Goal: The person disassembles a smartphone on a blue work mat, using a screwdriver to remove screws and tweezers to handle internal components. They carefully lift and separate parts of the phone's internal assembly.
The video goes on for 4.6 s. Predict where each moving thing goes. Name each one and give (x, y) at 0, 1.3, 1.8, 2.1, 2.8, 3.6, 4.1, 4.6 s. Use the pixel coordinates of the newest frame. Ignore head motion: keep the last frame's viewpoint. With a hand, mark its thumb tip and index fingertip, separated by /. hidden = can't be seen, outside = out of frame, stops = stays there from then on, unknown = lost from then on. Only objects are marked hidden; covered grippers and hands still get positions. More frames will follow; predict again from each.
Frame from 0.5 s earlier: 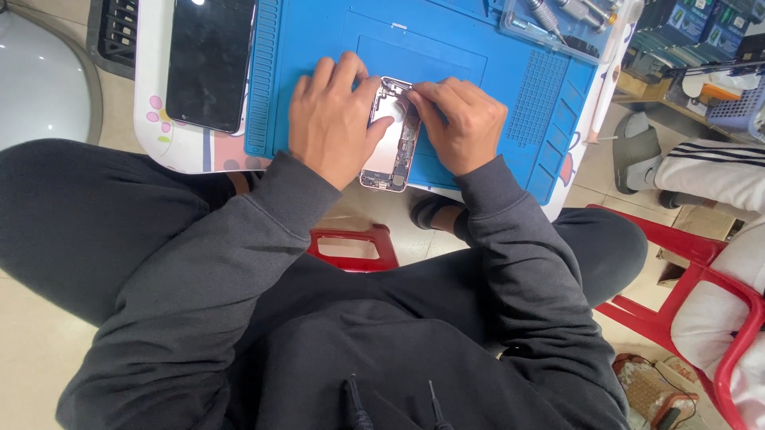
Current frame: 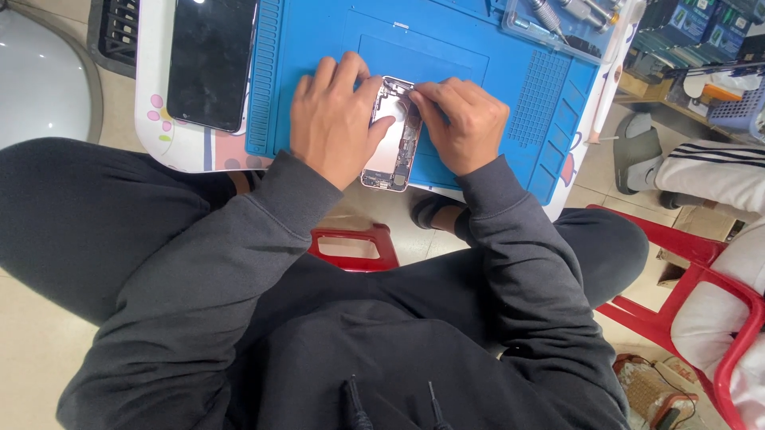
opened smartphone chassis: (392, 135) (395, 134) (402, 136) (395, 123) (386, 124) (377, 127) (379, 125) (385, 113)
curved metal tweezers: hidden (460, 65) (527, 86) (507, 76) outside outside outside (488, 28)
left hand: (391, 116)/(372, 87) (391, 116)/(372, 84) (385, 102)/(399, 82) (383, 86)/(403, 72) (422, 147)/(401, 101) (406, 136)/(394, 111) (407, 134)/(395, 113) (420, 108)/(417, 63)
right hand: (415, 88)/(418, 92) (464, 73)/(460, 61) (510, 73)/(510, 58) (484, 76)/(487, 65) outside outside outside (450, 17)/(447, 20)

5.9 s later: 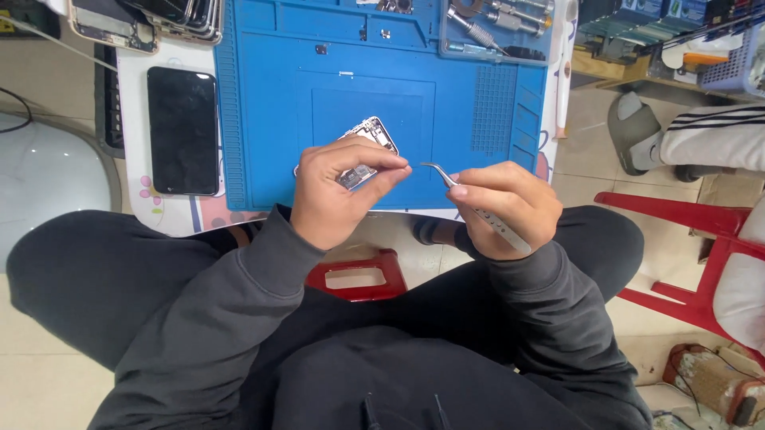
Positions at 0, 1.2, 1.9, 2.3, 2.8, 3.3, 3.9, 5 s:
curved metal tweezers: (478, 208) (483, 172) (483, 174) (456, 142) (435, 132) (424, 133) stops
tiny silver phone part: (421, 164) (415, 185) (414, 172) (408, 127) (391, 122) (379, 124) stops
left hand: (406, 167)/(408, 167) (410, 181)/(414, 184) (411, 178)/(416, 154) (381, 181)/(374, 136) (375, 174)/(378, 143) (376, 172)/(380, 137) stops
right hand: (449, 183)/(446, 193) (456, 171)/(450, 174) (455, 171)/(452, 170) (431, 136)/(431, 134) (412, 127)/(410, 125) (404, 128)/(400, 126) stops

